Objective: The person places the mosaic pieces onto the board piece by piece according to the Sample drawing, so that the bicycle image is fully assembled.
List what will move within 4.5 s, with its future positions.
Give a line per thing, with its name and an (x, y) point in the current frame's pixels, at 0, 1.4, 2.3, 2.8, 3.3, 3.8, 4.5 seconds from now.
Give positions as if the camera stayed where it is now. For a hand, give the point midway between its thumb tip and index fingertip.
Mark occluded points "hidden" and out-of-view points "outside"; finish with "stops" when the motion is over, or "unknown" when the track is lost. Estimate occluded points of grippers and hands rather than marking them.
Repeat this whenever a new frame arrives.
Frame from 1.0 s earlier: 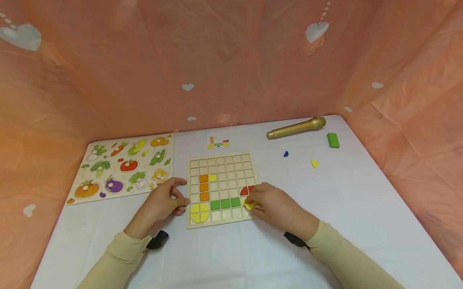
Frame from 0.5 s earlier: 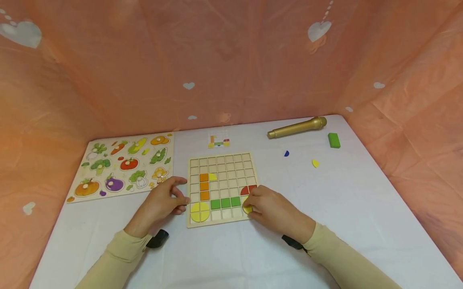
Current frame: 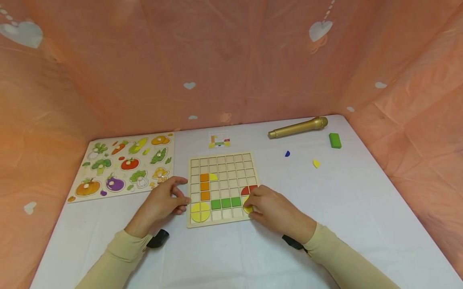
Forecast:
yellow quarter-circle mosaic piece: (316, 164) hidden (305, 166) (289, 177) (264, 203) (259, 208) (257, 208)
right hand: (246, 212) (298, 178) (302, 168) (286, 179) (263, 204) (255, 212) (256, 211)

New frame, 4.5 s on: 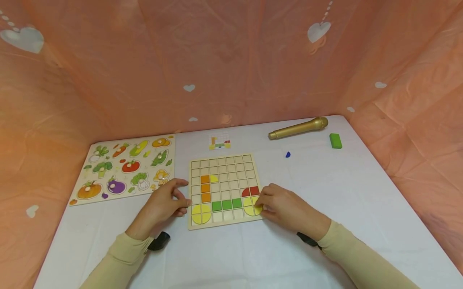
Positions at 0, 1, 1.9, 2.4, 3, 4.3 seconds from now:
small blue semicircle mosaic piece: (288, 154) (288, 154) (288, 155) (287, 158) (286, 162) (227, 211)
right hand: (256, 212) (265, 192) (286, 157) (286, 160) (283, 164) (226, 213)

